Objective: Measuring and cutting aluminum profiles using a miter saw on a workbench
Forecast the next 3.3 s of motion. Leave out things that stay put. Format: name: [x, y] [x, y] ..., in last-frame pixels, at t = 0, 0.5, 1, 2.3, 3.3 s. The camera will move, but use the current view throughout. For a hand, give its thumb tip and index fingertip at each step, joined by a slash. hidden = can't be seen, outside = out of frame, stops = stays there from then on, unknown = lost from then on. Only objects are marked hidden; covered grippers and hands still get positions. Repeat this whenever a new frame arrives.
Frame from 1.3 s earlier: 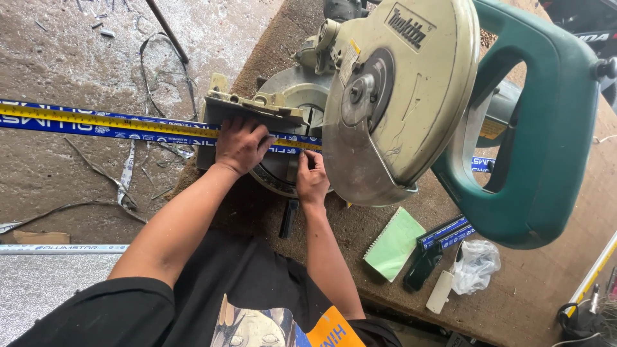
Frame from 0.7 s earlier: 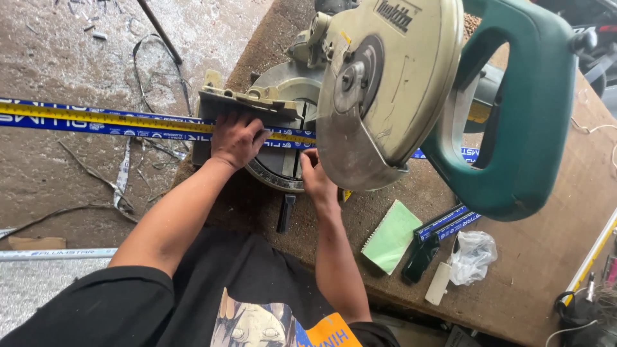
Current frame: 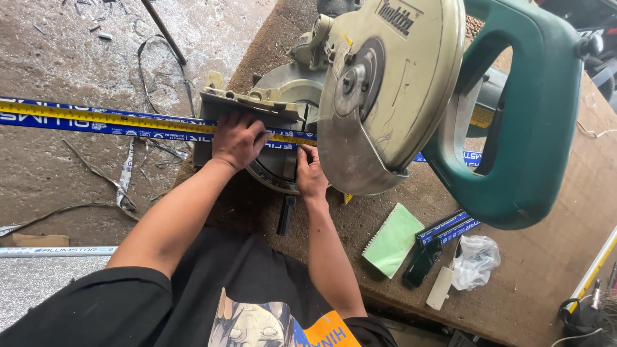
yellow tape measure: [174, 125] [173, 125] [171, 123] [335, 262] [356, 304]
left hand: [267, 135]/[260, 132] [268, 135]/[260, 132] [269, 134]/[260, 132] [160, 238]/[162, 236] outside
right hand: [302, 148]/[301, 144] [297, 150]/[296, 149] [345, 204]/[359, 194] [321, 261]/[350, 250] [328, 307]/[336, 270]

